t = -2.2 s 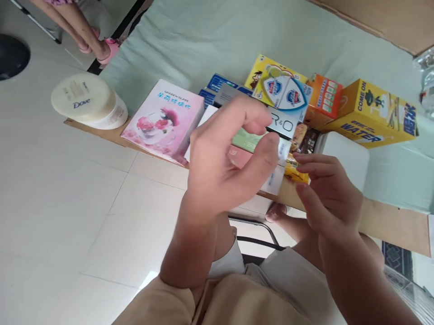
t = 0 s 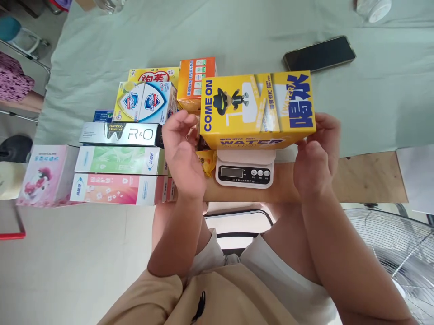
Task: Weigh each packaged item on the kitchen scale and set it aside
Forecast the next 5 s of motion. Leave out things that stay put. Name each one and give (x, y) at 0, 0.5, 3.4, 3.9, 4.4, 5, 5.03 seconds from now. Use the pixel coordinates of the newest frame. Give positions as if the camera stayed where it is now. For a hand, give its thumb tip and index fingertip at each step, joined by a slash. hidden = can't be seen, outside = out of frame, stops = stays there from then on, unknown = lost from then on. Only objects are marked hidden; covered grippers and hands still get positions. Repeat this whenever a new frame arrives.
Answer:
yellow COME ON WATER box: (256, 108) (258, 108) (393, 149) (403, 153) (414, 158) stops
left hand: (186, 141)/(186, 115) (201, 125)/(205, 112) outside/(402, 116) unknown
right hand: (305, 144)/(308, 117) (308, 136)/(306, 110) outside unknown

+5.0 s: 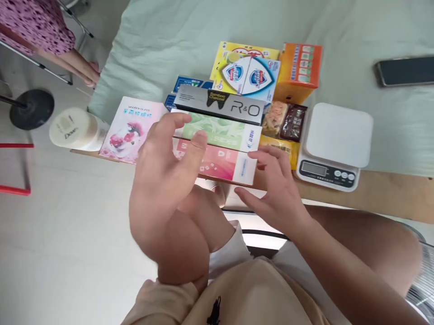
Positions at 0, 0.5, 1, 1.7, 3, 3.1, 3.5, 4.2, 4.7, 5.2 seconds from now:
pink toothpaste box: (214, 162) (219, 165) (357, 132) (348, 128) (403, 171) (419, 163) (404, 163) (411, 169) (422, 176) (422, 176)
left hand: (201, 135)/(191, 123) (200, 153)/(189, 131) (387, 203)/(366, 129) (347, 157)/(328, 124) outside outside outside (424, 204)/outside (399, 194)/(407, 194) (416, 207)/(421, 207)
right hand: (238, 186)/(244, 158) (243, 188)/(248, 165) (405, 155)/(428, 128) (400, 142)/(418, 114) outside outside outside outside (426, 196)/(423, 205) unknown

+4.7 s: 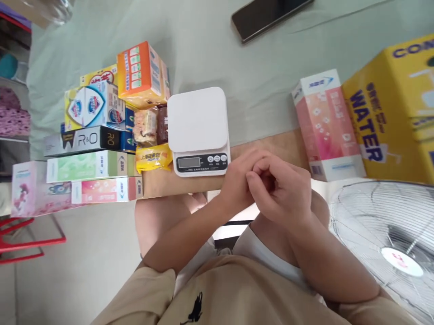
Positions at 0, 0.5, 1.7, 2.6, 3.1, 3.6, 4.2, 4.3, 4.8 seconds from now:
green toothpaste box: (83, 166) (83, 166) (102, 175) (207, 117) (195, 128) (342, 151) (343, 132) (346, 129) (347, 115)
left hand: (267, 172)/(276, 170) (241, 194)/(256, 189) (38, 225)/(15, 197) (182, 158)/(153, 134) (150, 150)/(100, 126) (312, 173)/(294, 122) (322, 169)/(325, 132) (321, 174)/(328, 133) (331, 187)/(334, 134)

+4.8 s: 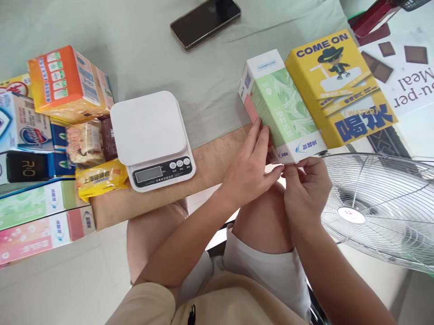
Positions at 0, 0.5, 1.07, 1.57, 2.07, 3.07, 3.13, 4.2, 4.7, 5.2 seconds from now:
pink toothpaste box: (35, 237) (35, 237) (35, 237) (38, 242) (74, 258) (154, 126) (155, 126) (229, 134) (237, 129) (245, 125)
left hand: (284, 168)/(274, 121) (284, 176)/(272, 131) (49, 253)/(53, 245) (6, 267)/(32, 254) outside (129, 166)/(80, 131) (128, 165)/(82, 130) (252, 181)/(239, 149) unknown
right hand: (285, 166)/(292, 169) (283, 180)/(294, 188) (89, 262)/(71, 257) (90, 247)/(72, 226) unknown

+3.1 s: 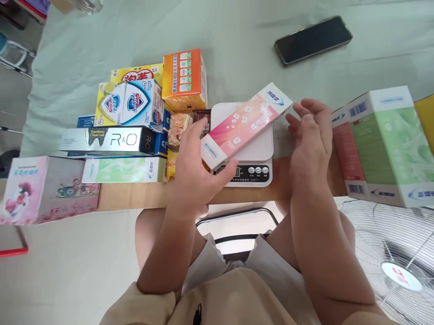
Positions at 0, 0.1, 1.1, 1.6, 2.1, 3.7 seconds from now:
pink toothpaste box: (245, 126) (246, 126) (324, 151) (327, 142) (330, 132) (330, 132)
green toothpaste box: (123, 170) (123, 170) (123, 170) (123, 170) (123, 170) (119, 195)
left hand: (229, 158)/(209, 120) (229, 157)/(211, 119) (345, 206)/(341, 171) unknown
right hand: (302, 120)/(298, 105) (301, 122)/(296, 107) (332, 159)/(332, 156) (319, 170)/(313, 177) (325, 170)/(309, 145) (135, 226)/(136, 205)

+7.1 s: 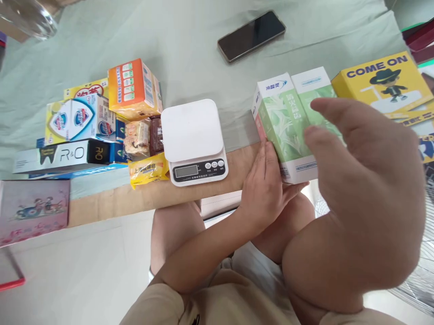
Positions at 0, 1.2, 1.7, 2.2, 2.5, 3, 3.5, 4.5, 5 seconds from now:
green toothpaste box: (286, 129) (317, 125) stops
yellow soap packet: (148, 169) (150, 175) (133, 180) (193, 137) (179, 142) (183, 144) (186, 145) (237, 126) (237, 133)
left hand: (307, 181)/(273, 137) (134, 183)/(133, 180) (104, 201)/(103, 181) (162, 177)/(161, 156) (168, 184)/(169, 151) (175, 181)/(180, 147) (184, 174)/(189, 150) (173, 188)/(178, 156) (179, 178)/(181, 150)
right hand: (309, 131)/(308, 106) (164, 181)/(153, 169) (155, 185)/(133, 165) (195, 151)/(199, 125) (206, 147)/(200, 124) (203, 147)/(204, 133) (205, 147)/(204, 137) (229, 139)/(230, 114) (235, 142)/(230, 119)

